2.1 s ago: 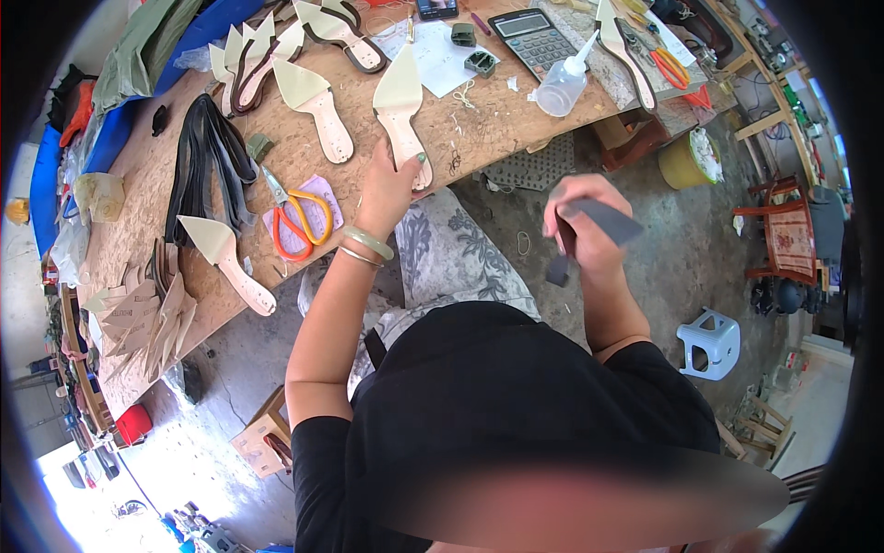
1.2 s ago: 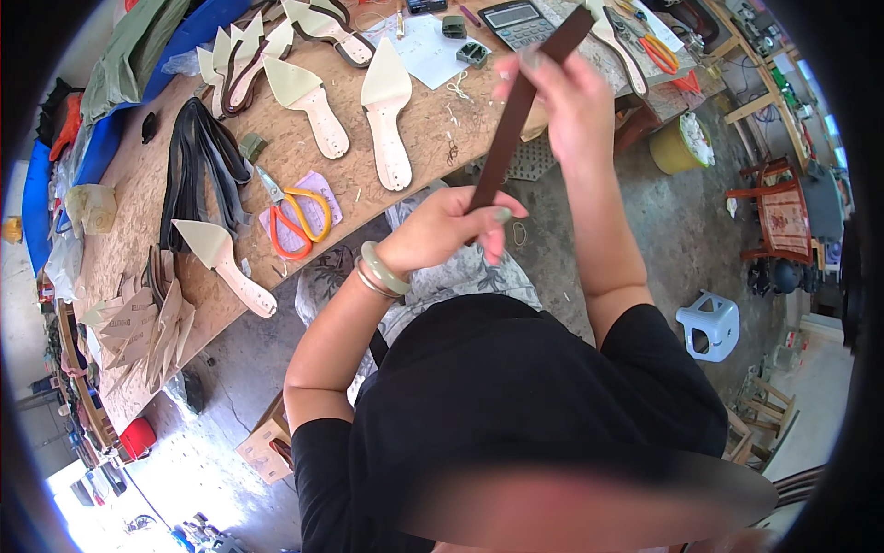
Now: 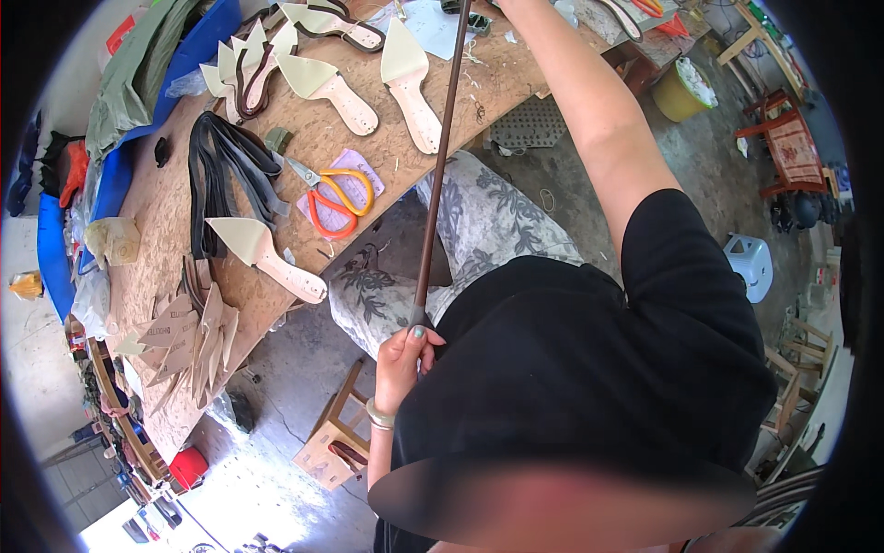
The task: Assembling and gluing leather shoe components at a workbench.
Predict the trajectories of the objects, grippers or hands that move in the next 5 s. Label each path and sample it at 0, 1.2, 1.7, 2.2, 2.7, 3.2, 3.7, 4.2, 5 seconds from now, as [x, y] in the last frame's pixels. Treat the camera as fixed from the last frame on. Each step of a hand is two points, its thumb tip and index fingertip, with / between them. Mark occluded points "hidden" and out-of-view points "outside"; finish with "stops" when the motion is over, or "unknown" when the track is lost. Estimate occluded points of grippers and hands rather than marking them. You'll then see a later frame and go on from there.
cream and pink pointed shoe insole: [407, 86] [407, 95] [435, 121] [411, 159] [402, 202] [405, 194] [397, 178] [395, 172] [359, 181]
long brown leather strip: [442, 159] [523, 116] [488, 101] [455, 122] [439, 166] [434, 163] [460, 151] [429, 115] [377, 138]
left hand: [416, 326]/[439, 339] [401, 59]/[380, 55] [397, 71]/[406, 65] [369, 119]/[373, 106] [365, 183]/[372, 172] [397, 161]/[380, 149] [382, 175]/[384, 140] [360, 162]/[398, 142] [313, 174]/[359, 134]
right hand: outside [508, 82]/[497, 81] [466, 49]/[454, 47] [417, 95]/[412, 92] [411, 161]/[407, 151] [419, 162]/[429, 146] [417, 126]/[428, 111] [394, 137]/[384, 121] [404, 139]/[392, 130]

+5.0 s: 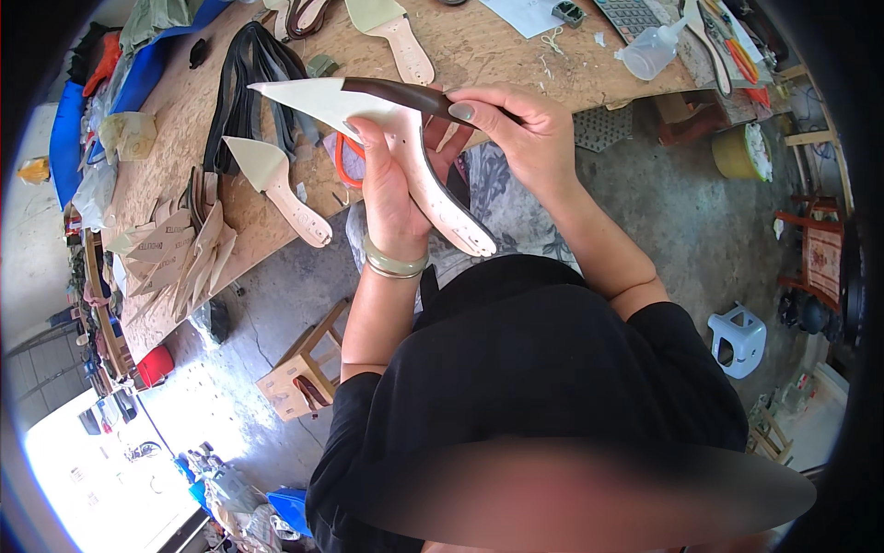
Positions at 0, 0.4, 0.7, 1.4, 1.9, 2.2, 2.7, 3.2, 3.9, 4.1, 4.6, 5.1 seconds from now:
cream and pink pointed shoe insole: [398, 142] [392, 136] [396, 126] [411, 119] [417, 133] [424, 132] [431, 134] [453, 126] [453, 139] [452, 138] [440, 148] [390, 110]
long brown leather strip: [431, 101] [423, 122] [438, 139] [446, 133] [452, 153] [455, 155] [450, 144] [476, 138] [487, 161] [471, 153] [463, 181] [423, 121]
left hand: [349, 122]/[412, 91] [341, 118]/[406, 88] [353, 110]/[389, 85] [380, 109]/[395, 90] [381, 115]/[386, 93] [384, 116]/[385, 95] [399, 118]/[406, 112] [423, 99]/[440, 91] [438, 101]/[471, 108] [439, 103]/[471, 115] [428, 122]/[461, 120] [403, 107]/[413, 87]
right hand: [461, 111]/[450, 97] [437, 126]/[429, 119] [441, 129]/[430, 128] [451, 133]/[442, 134] [452, 141]/[439, 134] [458, 145]/[448, 137] [456, 149]/[448, 143] [463, 133]/[468, 148] [473, 117]/[498, 125] [470, 114]/[494, 117] [467, 111]/[475, 107] [454, 102]/[431, 85]

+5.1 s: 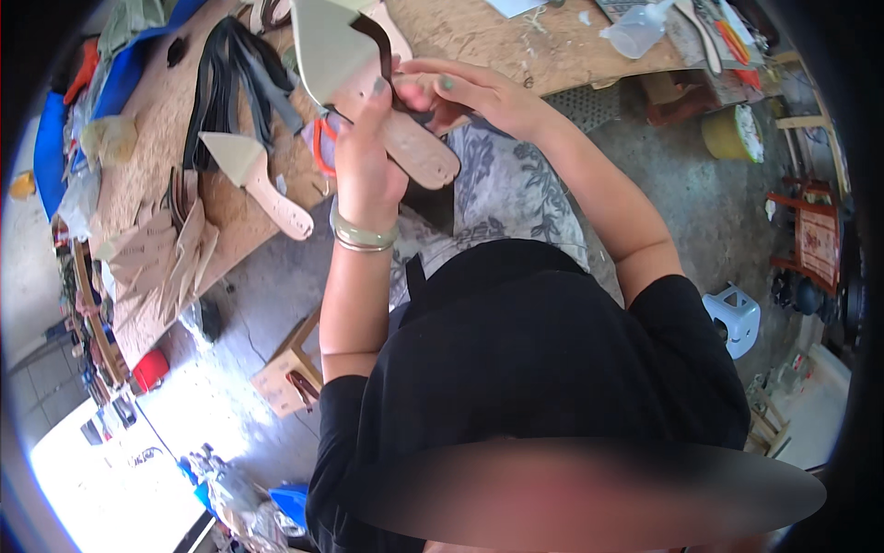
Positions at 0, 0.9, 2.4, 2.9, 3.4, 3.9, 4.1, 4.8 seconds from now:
cream and pink pointed shoe insole: [366, 94] [292, 132] [420, 142] [406, 128] [413, 140] [408, 158] [402, 168] [381, 145]
long brown leather strip: [401, 104] [416, 148] [462, 53] [367, 40] [364, 62] [378, 115] [372, 124] [350, 105]
left hand: [379, 91]/[389, 69] [307, 121]/[329, 82] [456, 104]/[456, 103] [358, 69]/[388, 50] [359, 77]/[381, 54] [354, 92]/[346, 77] [338, 103]/[319, 77] [407, 121]/[420, 110]
right hand: [432, 83]/[408, 67] [446, 156]/[435, 143] [494, 27]/[481, 16] [438, 64]/[423, 54] [412, 104]/[407, 89] [438, 125]/[425, 110] [437, 140]/[423, 125] [436, 112]/[418, 111]

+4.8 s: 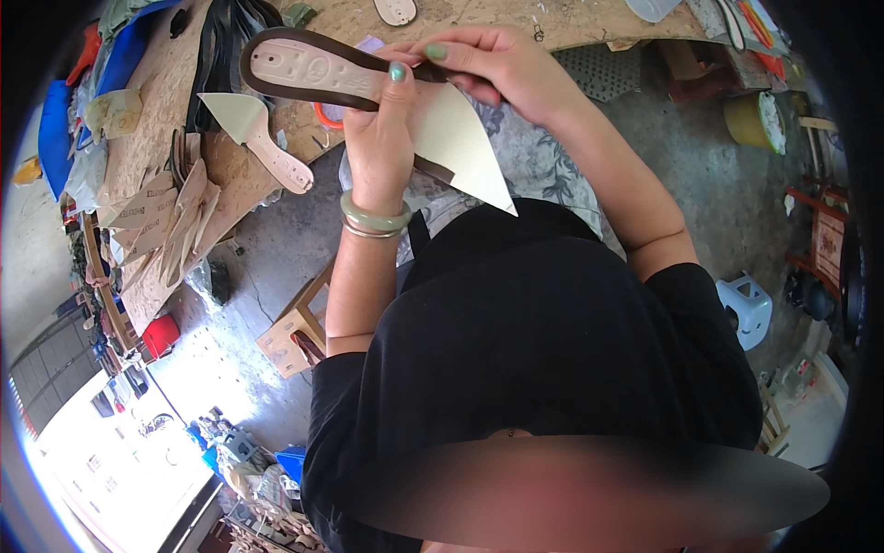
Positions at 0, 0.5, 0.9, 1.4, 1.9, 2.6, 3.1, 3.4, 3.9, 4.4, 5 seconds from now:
cream and pink pointed shoe insole: [376, 90] [347, 94] [336, 102] [334, 102] [335, 106] [341, 95] [399, 69] [410, 84] [416, 92] [396, 88] [338, 107]
long brown leather strip: [345, 53] [335, 65] [321, 73] [319, 74] [319, 75] [323, 66] [389, 21] [394, 41] [401, 54] [369, 61] [311, 81]
left hand: [402, 65]/[417, 55] [370, 64]/[384, 56] [355, 75]/[374, 64] [353, 69]/[368, 62] [354, 68]/[370, 64] [364, 61]/[383, 60] [431, 57]/[444, 68] [437, 70]/[439, 71] [445, 73]/[443, 75] [435, 97]/[433, 67] [383, 110]/[384, 69]
right hand: [436, 58]/[417, 58] [469, 46]/[456, 41] [463, 38]/[452, 31] [447, 85]/[438, 80] [441, 95]/[433, 87] [443, 102]/[437, 94] [446, 85]/[465, 110] [436, 89]/[456, 110] [448, 95]/[465, 113] [445, 70]/[440, 81] [446, 97]/[438, 86]

